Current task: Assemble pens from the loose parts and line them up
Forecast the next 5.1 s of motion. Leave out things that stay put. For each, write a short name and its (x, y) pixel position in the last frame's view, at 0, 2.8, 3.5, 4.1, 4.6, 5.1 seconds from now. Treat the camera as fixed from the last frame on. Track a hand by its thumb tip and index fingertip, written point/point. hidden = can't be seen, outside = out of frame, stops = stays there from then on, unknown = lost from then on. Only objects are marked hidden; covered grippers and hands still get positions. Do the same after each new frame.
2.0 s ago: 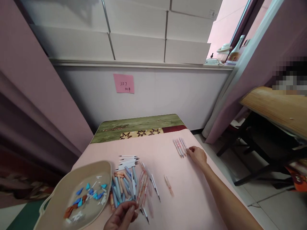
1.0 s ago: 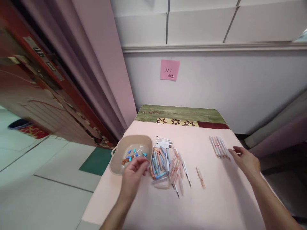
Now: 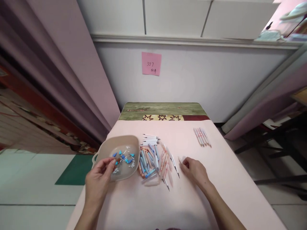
translucent pink pen barrel: (181, 162) (181, 162) (177, 165) (184, 159) (162, 178) (158, 181)
right hand: (184, 164)/(185, 167) (181, 173)/(186, 182) (180, 166)/(180, 170) (185, 165)/(185, 167) (174, 183)/(173, 177) (182, 171)/(180, 169)

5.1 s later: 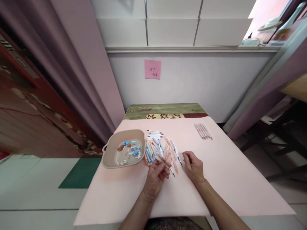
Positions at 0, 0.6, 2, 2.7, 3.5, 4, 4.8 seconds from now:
translucent pink pen barrel: (163, 162) (157, 161) (161, 165) (161, 168) (172, 186) (170, 175) (176, 188)
white pen refill: (177, 153) (177, 153) (177, 154) (174, 147) (182, 147) (190, 144) (191, 144)
left hand: (164, 163)/(164, 161) (158, 165)/(158, 161) (163, 167)/(165, 163) (165, 176)/(166, 176) (177, 197)/(179, 192) (176, 183)/(178, 180) (179, 192)/(182, 189)
right hand: (185, 156)/(183, 156) (184, 156)/(183, 156) (182, 155)/(181, 157) (178, 153)/(176, 155) (175, 162)/(172, 157) (196, 145)/(196, 143) (198, 152)/(197, 154)

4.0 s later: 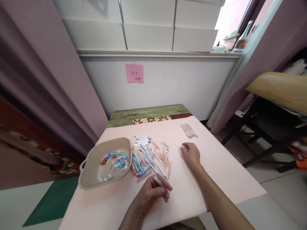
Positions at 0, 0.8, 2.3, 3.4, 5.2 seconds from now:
translucent pink pen barrel: (160, 183) (167, 197) (151, 174) (154, 176) hidden
white pen refill: (179, 146) (179, 145) (170, 161) stops
left hand: (166, 191)/(168, 188) (170, 200)/(173, 197) (149, 174)/(151, 169) (157, 177)/(160, 175) unknown
right hand: (184, 146)/(184, 144) (187, 153)/(186, 155) (178, 155)/(180, 157) (176, 157)/(177, 154) (110, 177)/(107, 172)

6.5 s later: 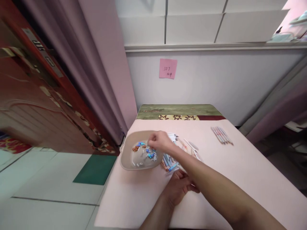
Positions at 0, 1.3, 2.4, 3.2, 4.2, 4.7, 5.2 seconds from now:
translucent pink pen barrel: hidden (197, 176) (184, 164) (183, 164) (181, 164) (176, 162) (178, 161)
white pen refill: (198, 155) (198, 155) (203, 162) (197, 172) (192, 169) (187, 164) (188, 165)
translucent pen tip section: hidden hidden hidden hidden hidden (206, 161) (211, 174)
small white pen clicker piece: (148, 142) (208, 178) hidden hidden hidden hidden hidden
left hand: (194, 179)/(197, 178) (202, 179)/(201, 176) (187, 166)/(188, 164) (186, 166)/(186, 163) (186, 167)/(187, 165) (181, 165)/(181, 163) (183, 164)/(184, 163)
right hand: (152, 144)/(151, 144) (212, 184)/(209, 179) (215, 178)/(215, 181) (215, 183)/(213, 185) (217, 166)/(212, 165) (212, 162)/(211, 165) (220, 179)/(214, 175)

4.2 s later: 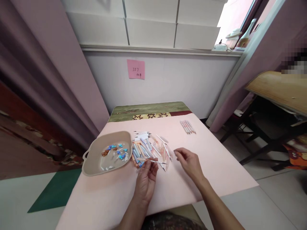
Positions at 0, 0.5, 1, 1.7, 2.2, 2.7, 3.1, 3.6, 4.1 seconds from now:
translucent pink pen barrel: (146, 160) (141, 159) (143, 158) (146, 160) (150, 161) (151, 163) (150, 162) (151, 162) (152, 164)
translucent pen tip section: hidden (172, 153) (170, 162) (168, 163) (167, 164) (167, 164) (165, 165) stops
left hand: (151, 161)/(151, 160) (147, 161)/(146, 159) (148, 160)/(148, 158) (152, 160)/(152, 160) (157, 162)/(157, 162) (157, 163)/(157, 161) stops
right hand: (176, 155)/(173, 155) (175, 153)/(175, 155) (176, 165)/(173, 163) (173, 167)/(169, 163) (169, 167)/(170, 167) (169, 168)/(169, 164) (169, 168)/(169, 166) (168, 168)/(169, 167) (168, 168)/(168, 169)

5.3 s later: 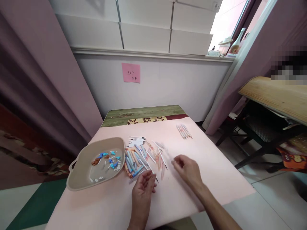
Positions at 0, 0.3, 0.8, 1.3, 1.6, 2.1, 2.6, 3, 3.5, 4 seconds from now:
translucent pink pen barrel: (169, 155) (179, 132) (177, 133) (177, 133) (175, 130) (177, 133) stops
translucent pen tip section: (175, 162) (182, 138) stops
left hand: (156, 178)/(153, 173) (154, 185)/(153, 183) (158, 176)/(162, 175) (164, 178)/(166, 168) (163, 173)/(167, 169) (151, 174)/(154, 168) (101, 164)/(102, 166) (113, 167)/(116, 166) (102, 168)/(104, 167) (136, 174)/(139, 170)
right hand: (175, 161)/(175, 162) (183, 137)/(183, 138) (170, 148)/(173, 152) (165, 149)/(165, 153) (177, 133)/(179, 133) (170, 142)/(172, 146) (153, 141)/(154, 144) (152, 142)/(153, 145) (169, 151)/(169, 156) (165, 159)/(167, 164)

